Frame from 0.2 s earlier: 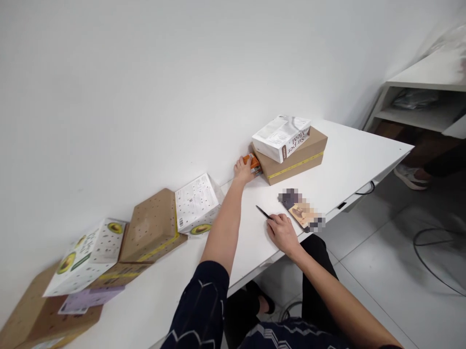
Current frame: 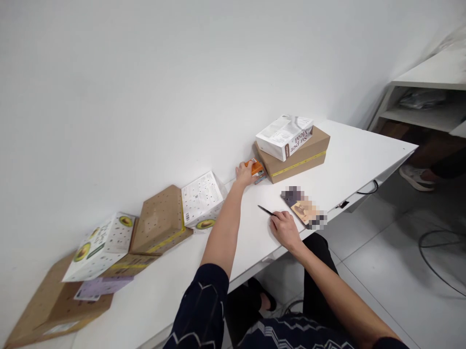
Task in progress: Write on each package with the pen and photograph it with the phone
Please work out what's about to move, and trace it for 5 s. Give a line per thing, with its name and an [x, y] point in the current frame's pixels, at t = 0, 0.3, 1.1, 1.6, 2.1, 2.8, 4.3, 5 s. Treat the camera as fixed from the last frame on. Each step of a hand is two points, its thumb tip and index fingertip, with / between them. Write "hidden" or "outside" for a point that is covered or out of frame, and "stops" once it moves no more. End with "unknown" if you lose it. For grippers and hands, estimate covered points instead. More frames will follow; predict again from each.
small orange box: [255, 170] [252, 194] [234, 243] [235, 242] [242, 251] [242, 247] [239, 253] [248, 253]
black pen: [269, 212] [271, 213] [271, 215] [271, 213] [270, 213] [271, 216] [279, 217] [270, 233]
left hand: [259, 178]/[254, 163] [256, 199]/[246, 183] [251, 249]/[224, 236] [233, 251]/[230, 220] [257, 267]/[247, 251] [248, 260]/[225, 236] [245, 263]/[228, 246] [252, 268]/[236, 244]
right hand: [271, 220]/[270, 220] [273, 221]/[273, 222] [274, 222]/[271, 220] [274, 222]/[271, 220] [275, 221]/[272, 219] [277, 221]/[271, 215] [277, 224]/[275, 216] [251, 237]/[253, 235]

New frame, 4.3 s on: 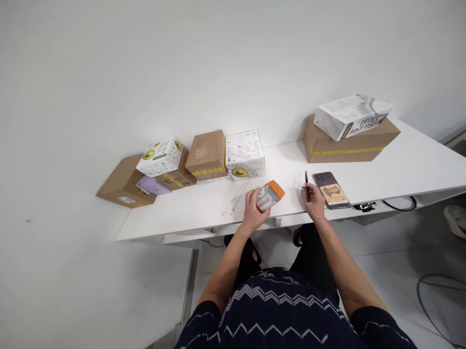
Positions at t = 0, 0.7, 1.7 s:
black pen: [307, 187] [306, 187] [280, 186]
right hand: [303, 192]/[303, 186] [288, 184]/[289, 185] [266, 189]/[267, 193]

